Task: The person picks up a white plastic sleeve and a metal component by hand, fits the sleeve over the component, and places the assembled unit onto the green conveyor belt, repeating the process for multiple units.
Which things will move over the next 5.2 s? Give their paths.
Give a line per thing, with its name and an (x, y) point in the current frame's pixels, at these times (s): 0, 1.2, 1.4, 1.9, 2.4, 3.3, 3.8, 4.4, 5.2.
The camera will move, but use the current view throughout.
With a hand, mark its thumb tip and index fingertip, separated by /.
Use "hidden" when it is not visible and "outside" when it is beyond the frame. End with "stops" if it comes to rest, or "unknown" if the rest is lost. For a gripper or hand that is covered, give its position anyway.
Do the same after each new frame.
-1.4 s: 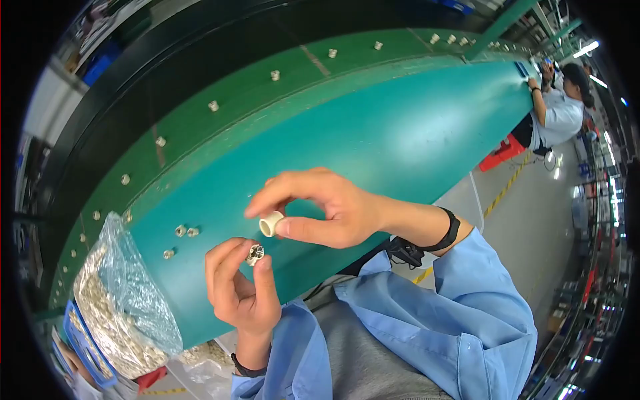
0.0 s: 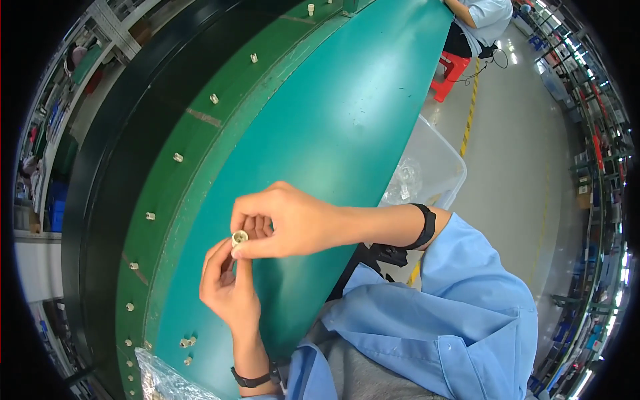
white plastic sleeve: (240, 238) (286, 21) (296, 15) stops
metal socket component: (238, 246) (286, 26) (298, 21) stops
white plastic sleeve: hidden hidden hidden hidden hidden outside (178, 369) (196, 366) (220, 243)
metal socket component: (254, 58) (314, 58) (309, 57) (196, 323) outside (210, 387) (216, 350) (221, 352) (221, 252)
left hand: (245, 252)/(232, 240) (285, 31)/(277, 32) (275, 28)/(269, 24) (207, 322)/(186, 316) outside (224, 374)/(206, 381) (233, 337)/(212, 344) (235, 335)/(224, 339) (228, 246)/(215, 240)
right hand: (243, 256)/(239, 235) (319, 59)/(317, 56) (312, 59)/(314, 56) (194, 321)/(202, 313) outside (222, 379)/(200, 373) (228, 332)/(220, 326) (234, 331)/(249, 323) (224, 188)/(244, 184)

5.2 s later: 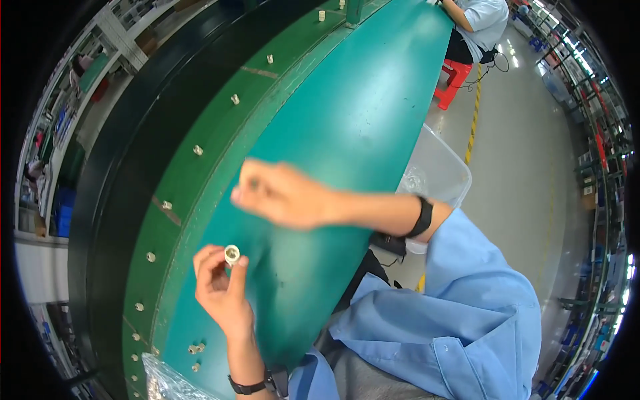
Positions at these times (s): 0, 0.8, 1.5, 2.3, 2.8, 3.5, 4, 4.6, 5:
white plastic sleeve: (232, 253) (287, 33) (309, 24) stops
metal socket component: (232, 262) (287, 38) (310, 29) stops
white plastic sleeve: hidden hidden hidden hidden hidden hidden outside (240, 383) (251, 358)
metal socket component: (322, 15) (339, 37) (256, 101) outside outside outside outside (230, 394) (246, 371)
left hand: (238, 256)/(225, 250) (291, 41)/(283, 42) (257, 190)/(245, 163) outside outside outside outside (252, 361)/(233, 366) (267, 345)/(248, 349)
right hand: (234, 200)/(253, 196) (320, 60)/(323, 59) (248, 178)/(262, 179) outside outside (194, 396)/(187, 398) outside (257, 373)/(246, 378) (272, 343)/(253, 352)

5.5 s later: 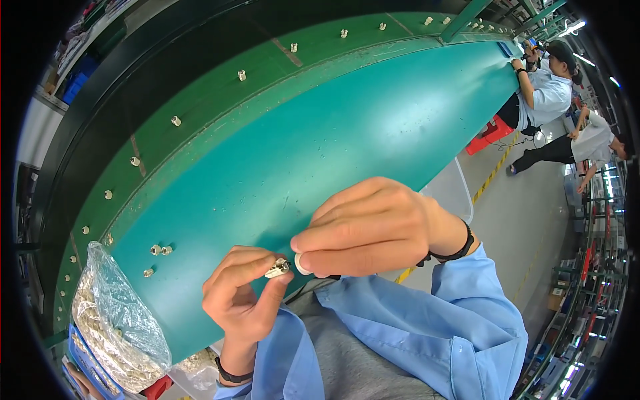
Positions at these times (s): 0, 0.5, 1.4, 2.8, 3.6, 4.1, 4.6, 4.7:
white plastic sleeve: (303, 263) (295, 245) (380, 19) (418, 20) (418, 20) (418, 20) hidden hidden
metal socket component: (278, 267) (274, 253) (380, 24) (416, 23) (416, 23) (416, 23) hidden hidden
metal socket component: (382, 26) (382, 26) hidden (242, 151) (191, 267) stops
metal socket component: (344, 33) (344, 33) hidden (361, 29) (225, 182) stops
metal socket component: (294, 47) (294, 47) (294, 47) (294, 47) (294, 47) (251, 134) (215, 259) (212, 282)
left hand: (290, 275)/(272, 260) (280, 254)/(267, 240) (380, 29)/(374, 25) (244, 159)/(242, 143) (196, 270)/(186, 264) (200, 285)/(182, 279) (188, 298)/(164, 297) (177, 326)/(161, 328)
right hand: (316, 265)/(311, 258) (294, 259)/(287, 244) (382, 27)/(385, 23) (358, 31)/(358, 26) (237, 186)/(227, 171) (342, 33)/(347, 33) (178, 304)/(174, 300) (164, 331)/(162, 329)

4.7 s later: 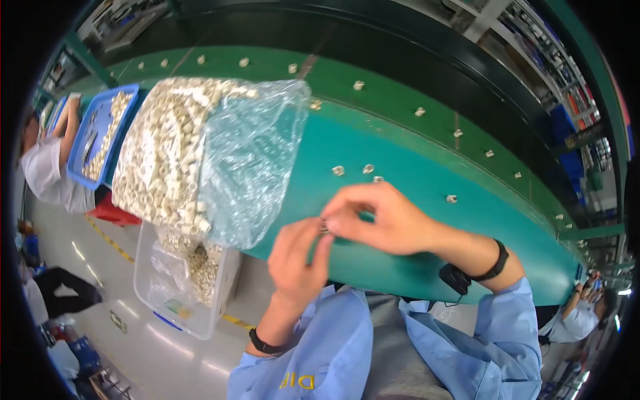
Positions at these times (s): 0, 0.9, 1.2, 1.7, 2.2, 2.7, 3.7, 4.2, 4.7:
metal socket component: (324, 227) (230, 266) (301, 252) (422, 242) (437, 252) (457, 228) (534, 212) (551, 207) (551, 207)
white plastic sleeve: hidden (228, 202) (346, 226) (483, 238) (495, 255) (494, 235) (541, 196) (554, 206) (554, 206)
metal socket component: (517, 175) (517, 175) (517, 175) (517, 175) (517, 175) (517, 175) (517, 175) (546, 189) (441, 215)
left hand: (325, 234)/(318, 220) (230, 274)/(222, 259) (307, 260)/(300, 244) (451, 255)/(456, 236) (467, 262)/(477, 244) (477, 238)/(480, 220) (444, 203)/(449, 195) (445, 211)/(450, 204) (429, 228)/(437, 206)
right hand: (334, 229)/(329, 224) (230, 209)/(231, 200) (348, 215)/(338, 224) (493, 238)/(486, 236) (488, 260)/(495, 260) (493, 245)/(501, 233) (541, 198)/(544, 194) (527, 183)/(529, 180) (437, 223)/(444, 215)

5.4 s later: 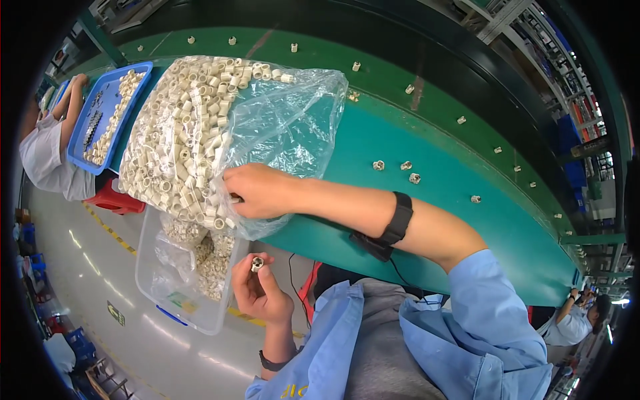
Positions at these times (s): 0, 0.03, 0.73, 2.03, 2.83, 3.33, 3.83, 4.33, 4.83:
metal socket component: (257, 263) (257, 262) (411, 236) (539, 169) (550, 204) stops
white plastic sleeve: hidden hidden (466, 230) (548, 174) (553, 203) stops
metal socket component: (532, 184) (532, 184) (532, 184) (532, 184) (548, 216) (452, 211) (255, 275) (329, 229) (456, 227)
white plastic sleeve: hidden hidden hidden hidden hidden hidden hidden (384, 198) (506, 237)
left hand: (260, 267)/(248, 253) (260, 267)/(248, 253) (409, 239)/(412, 225) (529, 166)/(528, 160) (542, 191)/(547, 182) (448, 216)/(455, 203) (260, 276)/(246, 257) (327, 233)/(317, 214) (444, 230)/(451, 214)
right hand: (237, 204)/(228, 196) (239, 203)/(229, 196) (447, 232)/(444, 216) (534, 198)/(537, 196) (545, 217)/(544, 215) (464, 209)/(457, 205) (227, 142)/(227, 137) (365, 194)/(358, 184) (472, 236)/(477, 219)

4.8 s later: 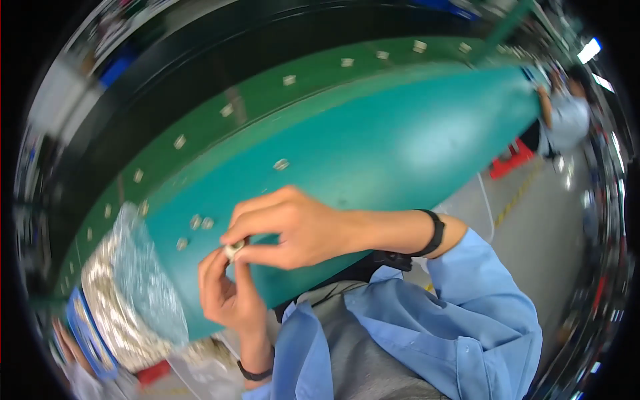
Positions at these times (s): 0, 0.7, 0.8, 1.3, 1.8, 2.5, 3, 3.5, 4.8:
metal socket component: (232, 254) (369, 45) (381, 40) (392, 53) (421, 52) stops
white plastic sleeve: (235, 246) (374, 36) (385, 34) (395, 47) (422, 47) stops
metal socket component: (382, 55) (391, 51) (394, 53) (438, 83) (289, 179) (195, 372) (177, 334) (255, 262) (370, 131)
white plastic sleeve: hidden hidden hidden hidden hidden hidden (170, 316) (258, 253) (372, 125)
left hand: (242, 254)/(225, 243) (364, 51)/(358, 47) (378, 46)/(372, 42) (392, 59)/(382, 50) (285, 212)/(267, 177) (204, 367)/(191, 364) (192, 331)/(174, 329) (257, 263)/(244, 253) (350, 144)/(355, 125)
right hand: (244, 251)/(227, 237) (387, 53)/(390, 47) (388, 56)/(389, 50) (429, 93)/(429, 88) (300, 186)/(287, 174) (156, 322)/(149, 318) (176, 320)/(163, 312) (271, 261)/(258, 248) (379, 136)/(371, 118)

